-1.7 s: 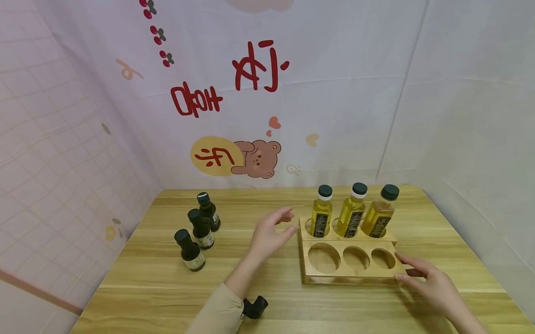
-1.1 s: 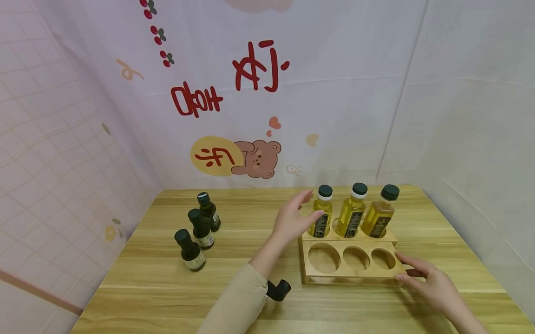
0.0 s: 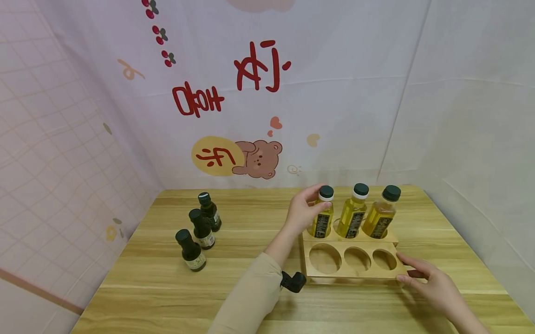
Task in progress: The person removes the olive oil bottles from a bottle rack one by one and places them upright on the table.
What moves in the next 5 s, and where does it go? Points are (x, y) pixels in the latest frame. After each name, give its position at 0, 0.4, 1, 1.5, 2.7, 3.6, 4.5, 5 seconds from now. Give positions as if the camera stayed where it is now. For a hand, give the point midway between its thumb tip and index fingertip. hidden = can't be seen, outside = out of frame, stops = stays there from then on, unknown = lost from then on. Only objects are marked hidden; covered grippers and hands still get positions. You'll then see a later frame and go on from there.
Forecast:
yellow olive oil bottle with white neck ring: (323, 214) (322, 212) (307, 201) (280, 200) (245, 205) stops
left hand: (331, 194) (330, 190) (314, 177) (281, 177) (244, 182) (241, 183) (236, 187) (231, 193)

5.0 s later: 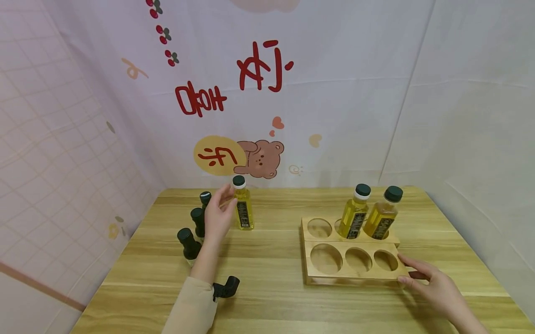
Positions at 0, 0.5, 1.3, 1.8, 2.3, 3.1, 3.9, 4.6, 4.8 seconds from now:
left hand: (233, 192) (242, 206) (285, 230) (317, 235) (335, 223) (357, 195) (366, 191) (368, 195) (371, 191)

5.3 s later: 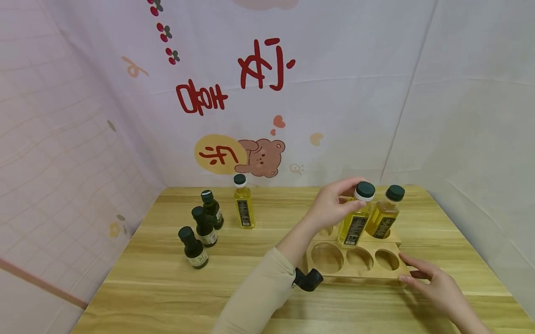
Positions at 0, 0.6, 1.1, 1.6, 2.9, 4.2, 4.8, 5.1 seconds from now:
yellow olive oil bottle with white neck ring: (356, 216) (333, 225) (302, 223) (271, 221) (235, 221) stops
left hand: (370, 193) (341, 200) (307, 198) (271, 199) (233, 197) (234, 200) (224, 201) (220, 205)

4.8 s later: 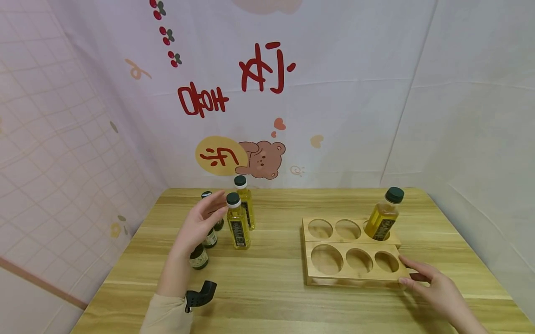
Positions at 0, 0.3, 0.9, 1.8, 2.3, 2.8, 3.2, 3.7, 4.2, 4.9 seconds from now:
left hand: (225, 202) (220, 205) (254, 221) (321, 242) (350, 245) (370, 230) (383, 215) (391, 200) (397, 200) (399, 198)

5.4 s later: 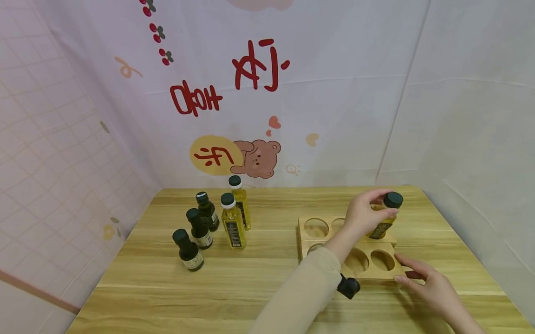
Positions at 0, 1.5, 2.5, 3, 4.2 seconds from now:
amber olive oil bottle with green cap: (382, 219) (367, 228) (294, 226) (259, 237) (223, 247)
left hand: (399, 201) (380, 200) (296, 201) (257, 214) (215, 224)

